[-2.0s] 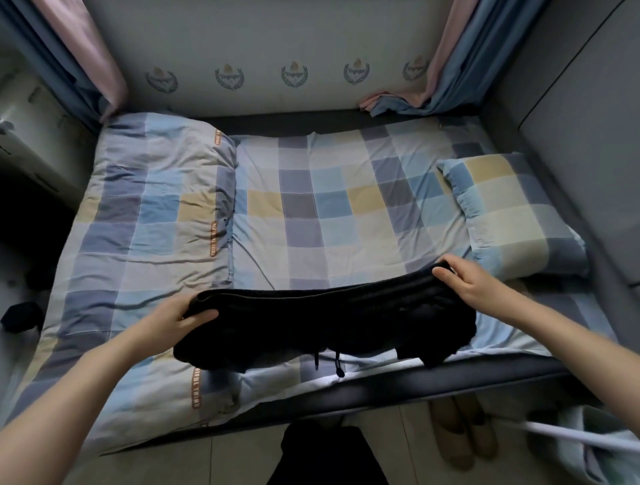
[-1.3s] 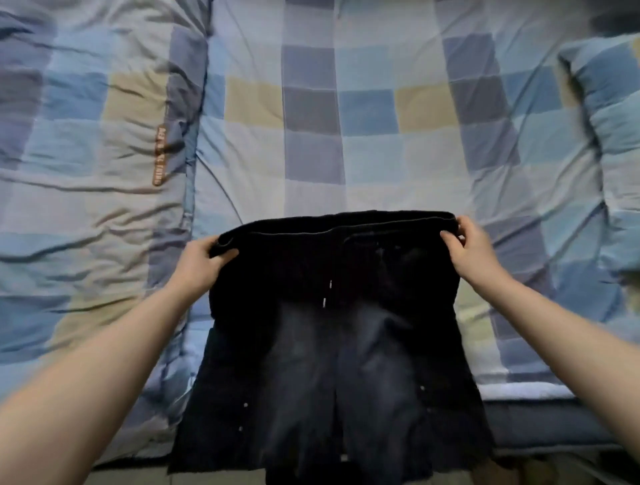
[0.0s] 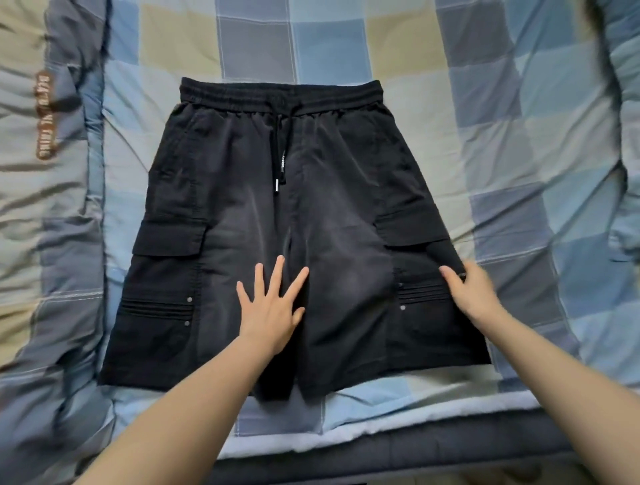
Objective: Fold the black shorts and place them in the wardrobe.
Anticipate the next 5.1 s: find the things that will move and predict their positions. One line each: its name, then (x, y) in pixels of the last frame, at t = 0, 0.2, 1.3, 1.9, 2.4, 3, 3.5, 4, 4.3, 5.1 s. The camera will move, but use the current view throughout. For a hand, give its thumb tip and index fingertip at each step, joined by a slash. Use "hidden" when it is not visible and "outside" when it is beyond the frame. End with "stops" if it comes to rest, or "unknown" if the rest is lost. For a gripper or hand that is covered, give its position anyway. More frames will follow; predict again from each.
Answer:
black cargo shorts: (292, 235) (299, 237) (260, 249) (230, 256) (226, 251) (225, 252) (254, 254) (249, 264) (253, 268) (246, 265)
left hand: (305, 305)/(302, 265) (314, 318)/(316, 279) (328, 316)/(333, 301) (124, 334)/(122, 342) (129, 339)/(115, 336) (134, 327)/(133, 323) (177, 379)/(169, 375) (175, 387)/(184, 382) (174, 414)/(153, 371) (362, 342)/(326, 332)
right hand: (443, 268)/(447, 269) (463, 284)/(467, 296) (365, 146)/(370, 143) (180, 95)/(180, 98) (283, 192)/(283, 188) (295, 264)/(300, 276) (364, 282)/(361, 296) (312, 350)/(316, 341) (390, 409)/(394, 420) (322, 278)/(333, 286)

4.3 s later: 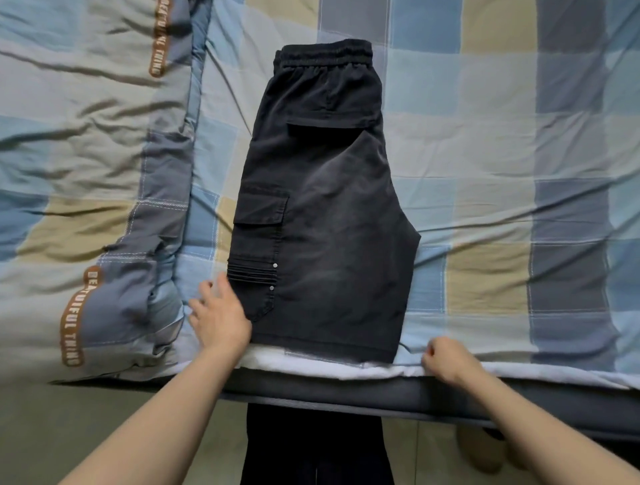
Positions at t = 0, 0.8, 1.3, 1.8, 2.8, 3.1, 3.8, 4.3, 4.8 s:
black cargo shorts: (322, 210) (317, 206) (312, 205) (311, 195) (321, 205) (321, 210) (319, 251) (318, 267) (322, 242)
left hand: (237, 323)/(223, 283) (414, 292)/(379, 280) (335, 319)/(327, 331) (244, 289)/(264, 282) (244, 255)/(245, 267) (263, 293)/(264, 293) (253, 312)/(294, 307) (242, 313)/(267, 305) (264, 226)/(260, 229)
right hand: (427, 357)/(431, 366) (388, 228)/(397, 237) (334, 214)/(344, 220) (367, 278)/(337, 269) (384, 265)/(389, 286) (382, 281)/(375, 294) (393, 322)/(361, 312) (399, 315)/(364, 310) (376, 212)/(378, 209)

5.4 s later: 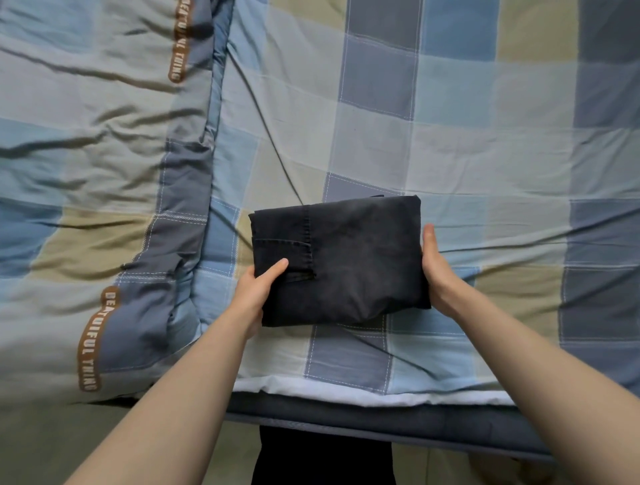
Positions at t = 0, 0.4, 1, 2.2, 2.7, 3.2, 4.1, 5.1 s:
black cargo shorts: (340, 260) (349, 278) hidden hidden hidden hidden hidden hidden
left hand: (289, 261)/(284, 262) (284, 273)/(284, 272) unknown
right hand: (418, 225)/(390, 240) (415, 251)/(409, 250) unknown

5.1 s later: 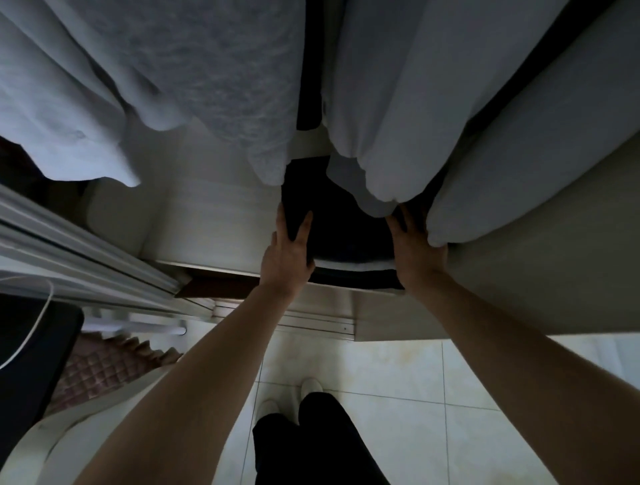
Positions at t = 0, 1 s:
black cargo shorts: (347, 222) (363, 234)
left hand: (310, 260)/(310, 210) (347, 241)/(338, 200)
right hand: (395, 243)/(389, 202) (377, 241)/(404, 208)

